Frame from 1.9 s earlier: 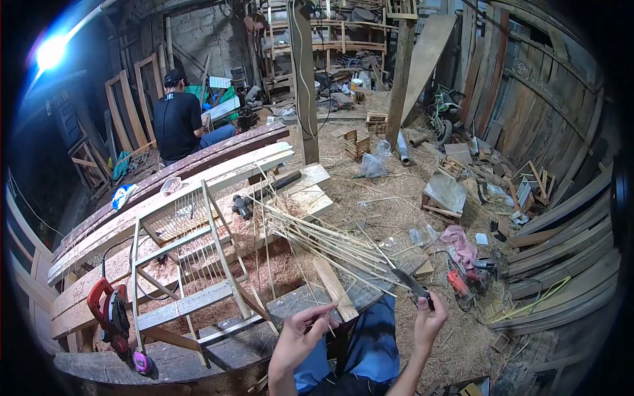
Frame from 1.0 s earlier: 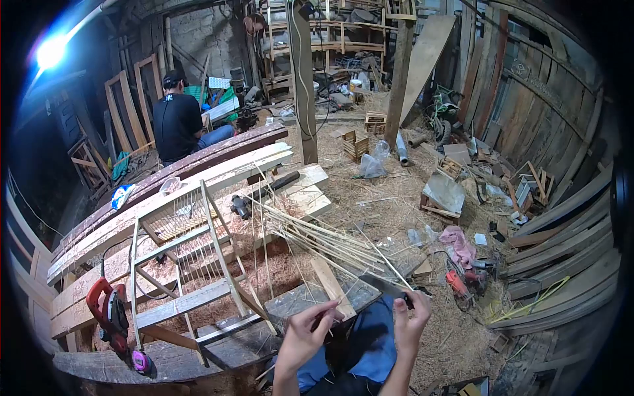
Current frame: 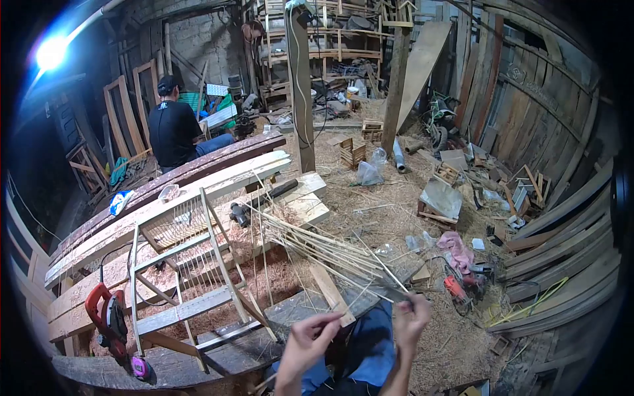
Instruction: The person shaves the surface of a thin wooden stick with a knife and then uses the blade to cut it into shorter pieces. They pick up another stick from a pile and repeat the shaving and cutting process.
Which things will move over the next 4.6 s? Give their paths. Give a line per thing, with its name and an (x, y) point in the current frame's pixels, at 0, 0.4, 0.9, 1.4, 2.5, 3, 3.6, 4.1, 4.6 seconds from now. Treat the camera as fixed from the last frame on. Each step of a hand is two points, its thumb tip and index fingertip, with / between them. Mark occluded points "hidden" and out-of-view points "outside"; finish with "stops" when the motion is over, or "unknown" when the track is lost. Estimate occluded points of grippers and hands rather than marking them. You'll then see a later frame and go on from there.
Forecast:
knife with black handle: (394, 295) (348, 314) (336, 321) (380, 304) (385, 303) (340, 323) (365, 312) (349, 318) (342, 324)
right hand: (384, 310)/(395, 301) (351, 319)/(363, 306) (341, 325)/(352, 312) (381, 309)/(389, 302) (390, 308)/(398, 300) (345, 326)/(355, 315) (367, 316)/(376, 305) (352, 324)/(364, 309) (348, 330)/(361, 314)

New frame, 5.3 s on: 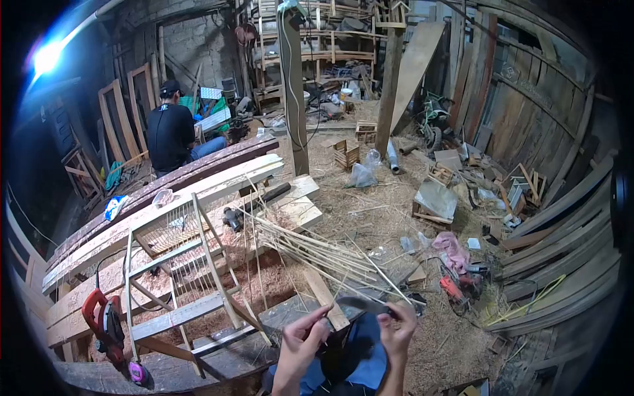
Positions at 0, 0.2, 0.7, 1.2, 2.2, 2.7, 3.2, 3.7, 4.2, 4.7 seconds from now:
knife with black handle: (373, 307) (327, 320) (344, 317) (346, 313) (410, 297) (329, 322) (380, 302) (393, 295) (346, 311) (411, 291)
thin wooden stick: (315, 319) (318, 335) (322, 332) (309, 331) (293, 333) (316, 338) (313, 332) (307, 328) (307, 329) (300, 327)
left hand: (324, 320)/(327, 305) (330, 324)/(334, 311) (336, 328)/(341, 318) (319, 325)/(322, 309) (308, 330)/(312, 312) (332, 330)/(332, 320) (327, 324)/(328, 310) (320, 324)/(321, 310) (318, 321)/(318, 310) (314, 322)/(315, 310)
right hand: (375, 312)/(386, 306) (337, 325)/(351, 313) (355, 315)/(366, 309) (350, 319)/(365, 308) (416, 305)/(420, 303) (335, 328)/(349, 316) (378, 308)/(392, 302) (392, 300)/(404, 299) (352, 317)/(367, 307) (416, 299)/(421, 299)

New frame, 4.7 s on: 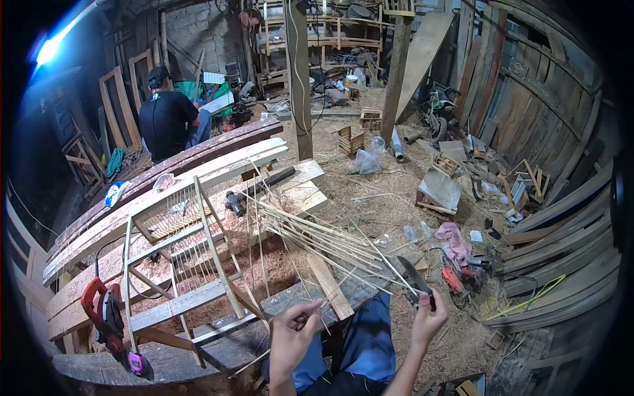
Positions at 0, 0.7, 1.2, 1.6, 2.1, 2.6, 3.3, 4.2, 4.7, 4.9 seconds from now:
knife with black handle: (418, 281) (386, 290) (393, 290) (417, 282) (350, 306) (391, 287) (348, 302) (446, 280) (447, 278) (478, 287)
thin wooden stick: (305, 317) (320, 323) (313, 324) (309, 327) (338, 320) (327, 322) (331, 319) (333, 321) (376, 327) (387, 322)
left hand: (319, 312)/(321, 299) (334, 316)/(340, 301) (330, 315)/(334, 300) (327, 322)/(333, 307) (350, 314)/(351, 312) (342, 311)/(346, 305) (343, 310)/(348, 308) (349, 315)/(350, 305) (391, 322)/(393, 309) (404, 321)/(408, 309)
right hand: (423, 290)/(427, 290) (390, 296)/(400, 292) (399, 299)/(405, 293) (419, 290)/(422, 292) (358, 312)/(371, 302) (396, 295)/(407, 292) (357, 310)/(369, 300) (418, 292)/(430, 280) (417, 300)/(416, 301) (449, 299)/(461, 289)

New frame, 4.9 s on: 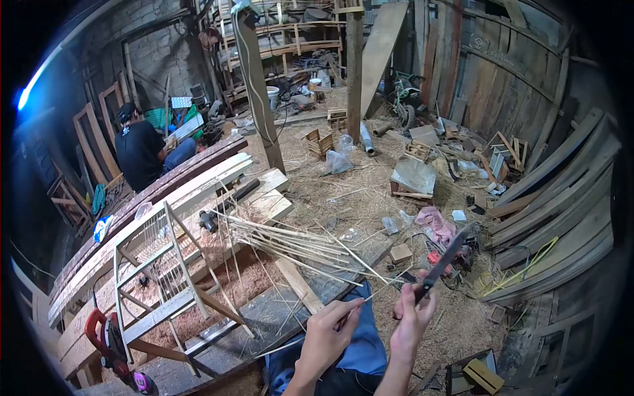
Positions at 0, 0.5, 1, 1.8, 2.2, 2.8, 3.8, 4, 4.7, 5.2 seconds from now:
knife with black handle: (439, 267) (438, 266) (413, 277) (337, 263) (299, 295) (357, 274) (301, 306) (304, 307) (315, 307) (342, 290)
thin wooden stick: (345, 313) (344, 296) (332, 291) (248, 225) (313, 198) (344, 226) (345, 211) (348, 214) (359, 222) (364, 236)
left hand: (361, 310)/(363, 298) (371, 302)/(383, 290) (334, 291)/(314, 280) (283, 287)/(291, 288) (296, 296)/(301, 288) (300, 310)/(300, 304) (309, 305)/(312, 298) (311, 308)/(315, 302) (317, 314)/(319, 310) (317, 313)/(322, 307)
right hand: (407, 284)/(422, 271) (412, 284)/(427, 276) (366, 283)/(378, 289) (332, 284)/(335, 287) (309, 300)/(322, 294) (358, 284)/(368, 283) (314, 310)/(327, 299) (316, 308)/(335, 300) (328, 310)/(348, 297) (352, 298)/(371, 288)

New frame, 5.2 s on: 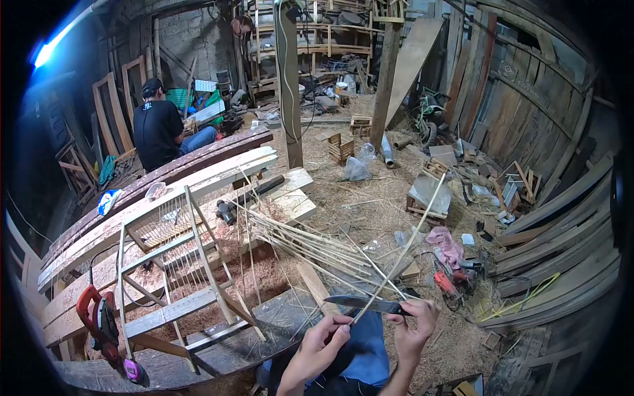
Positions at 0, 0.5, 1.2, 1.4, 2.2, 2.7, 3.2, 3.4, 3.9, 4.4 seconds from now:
knife with black handle: (372, 304) (350, 312) (357, 309) (395, 284) (364, 299) (362, 302) (375, 300) (384, 290) (384, 287) (361, 291)
thin wooden stick: (403, 252) (383, 250) (388, 252) (388, 287) (364, 278) (368, 272) (384, 274) (377, 297) (370, 306) (357, 306)
right hand: (382, 313)/(402, 304) (367, 317)/(385, 308) (370, 311)/(386, 305) (394, 297)/(407, 295) (373, 304)/(388, 301) (374, 306)/(390, 302) (390, 305)/(395, 298) (392, 302)/(396, 294) (394, 296)/(403, 289) (375, 301)/(384, 293)

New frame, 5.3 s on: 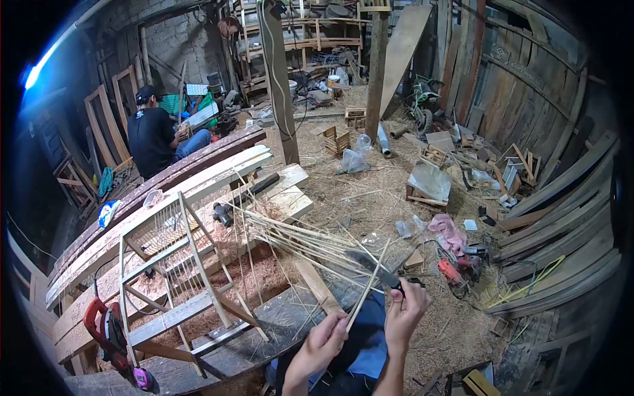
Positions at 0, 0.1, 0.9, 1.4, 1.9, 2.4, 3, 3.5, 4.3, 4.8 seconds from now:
knife with black handle: (379, 272) (378, 273) (356, 286) (418, 265) (365, 283) (381, 280) (365, 282) (339, 251) (309, 316) (320, 319)
thin wooden stick: (353, 318) (352, 316) (339, 323) (331, 314) (348, 315) (360, 309) (382, 271) (362, 214) (347, 229) (360, 235)
left hand: (346, 320)/(351, 320) (344, 318)/(350, 319) (338, 307)/(344, 310) (332, 310)/(340, 309) (344, 313)/(344, 309) (351, 318)/(356, 317) (345, 318)/(349, 311) (324, 284)/(329, 279) (317, 311)/(321, 307) (323, 315)/(332, 313)
right hand: (394, 284)/(400, 278) (390, 285)/(396, 278) (371, 296)/(379, 286) (426, 282)/(430, 277) (358, 302)/(359, 303) (365, 301)/(365, 304) (355, 301)/(357, 305) (332, 277)/(335, 278) (325, 320)/(335, 303) (336, 320)/(347, 303)

